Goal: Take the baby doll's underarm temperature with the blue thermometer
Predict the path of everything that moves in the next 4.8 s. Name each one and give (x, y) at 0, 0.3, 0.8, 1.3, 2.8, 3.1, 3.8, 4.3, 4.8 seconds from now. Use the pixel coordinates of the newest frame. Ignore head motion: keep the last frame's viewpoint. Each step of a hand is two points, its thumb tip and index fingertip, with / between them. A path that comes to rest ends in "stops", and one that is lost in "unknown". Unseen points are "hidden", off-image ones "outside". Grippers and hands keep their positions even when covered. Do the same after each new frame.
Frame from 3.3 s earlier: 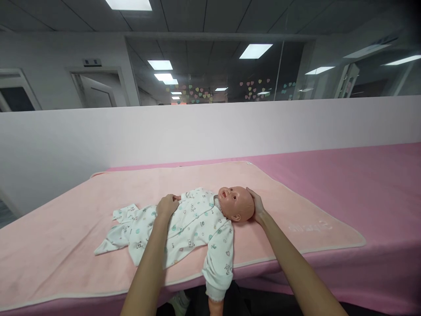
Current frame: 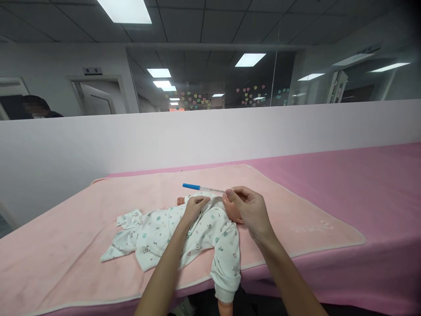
blue-tipped glass thermometer: (205, 189) (227, 200) (257, 237) (258, 233) stops
left hand: (210, 199)/(211, 203) (212, 200)/(215, 209) (218, 209)/(218, 208) (203, 192)/(203, 192) (216, 210)/(217, 203) (214, 207)/(216, 204) stops
right hand: (227, 190)/(227, 194) (246, 203)/(246, 203) (271, 231)/(270, 234) (225, 217)/(224, 216) (218, 209)/(215, 205) stops

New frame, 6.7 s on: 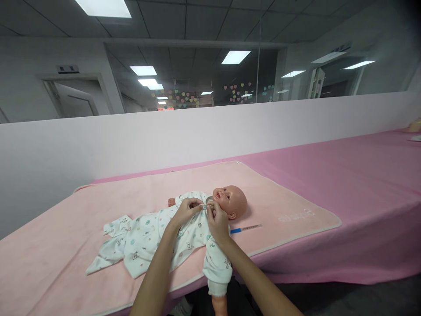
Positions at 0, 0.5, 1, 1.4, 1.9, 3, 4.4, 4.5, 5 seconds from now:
left hand: (205, 207)/(206, 207) (201, 206)/(203, 208) (202, 206)/(206, 204) (203, 207)/(206, 202) (190, 201)/(194, 199) (190, 226)/(193, 220) (189, 225)/(192, 223) (189, 225)/(191, 224) (188, 224)/(190, 228)
right hand: (209, 207)/(206, 206) (205, 210)/(204, 210) (207, 210)/(203, 207) (212, 208)/(206, 206) (198, 216)/(192, 214) (197, 219)/(193, 221) (198, 217)/(192, 219) (198, 216)/(192, 218) (196, 214)/(191, 216)

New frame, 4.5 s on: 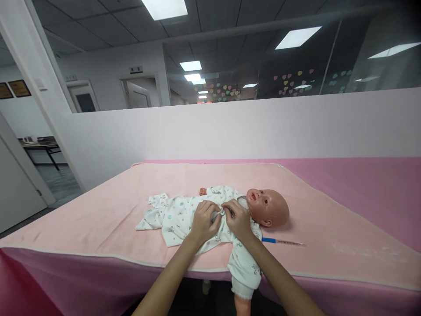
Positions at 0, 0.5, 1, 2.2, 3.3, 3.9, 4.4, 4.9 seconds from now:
left hand: (218, 216)/(220, 215) (217, 214)/(218, 219) (191, 210)/(194, 223) (208, 221)/(210, 217) (205, 222)/(207, 219) (205, 221)/(208, 217) (203, 221)/(206, 214) unknown
right hand: (228, 209)/(221, 209) (226, 207)/(220, 207) (230, 209)/(221, 210) (226, 213)/(219, 211) (214, 218)/(209, 218) (212, 215)/(209, 216) stops

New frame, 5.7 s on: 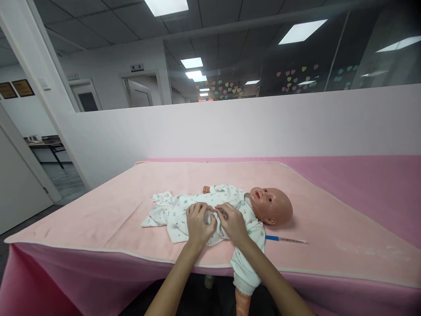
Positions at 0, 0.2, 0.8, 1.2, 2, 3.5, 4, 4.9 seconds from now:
blue-tipped glass thermometer: (285, 240) (285, 240) (285, 240) (285, 240) (285, 240) (300, 220) (288, 206) (272, 212)
left hand: (210, 216)/(213, 212) (211, 216)/(213, 212) (212, 216)/(214, 212) (213, 216)/(214, 213) (190, 209)/(190, 205) (194, 207)/(196, 203) stops
right hand: (218, 210)/(214, 210) (218, 210)/(214, 211) (218, 211)/(214, 212) (220, 209)/(216, 210) (231, 215)/(226, 211) (321, 206)/(347, 227) (302, 192)/(328, 216) (289, 194)/(312, 217)

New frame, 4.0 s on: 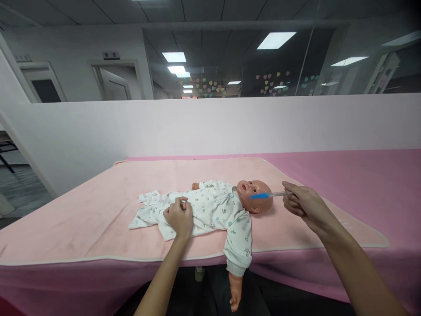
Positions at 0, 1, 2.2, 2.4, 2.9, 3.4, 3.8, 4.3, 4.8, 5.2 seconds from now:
blue-tipped glass thermometer: (271, 195) (258, 201) (285, 190) (256, 198) (252, 200) (252, 205) (303, 191) (278, 188) (254, 199) (270, 188)
right hand: (282, 182)/(302, 200) (272, 184)/(289, 202) (267, 181)/(284, 201) (268, 181)/(284, 201) (267, 182)/(282, 201) (266, 182)/(282, 204) (269, 182)/(286, 205) (268, 181)/(286, 204) (264, 181)/(282, 202) (265, 182)/(284, 201)

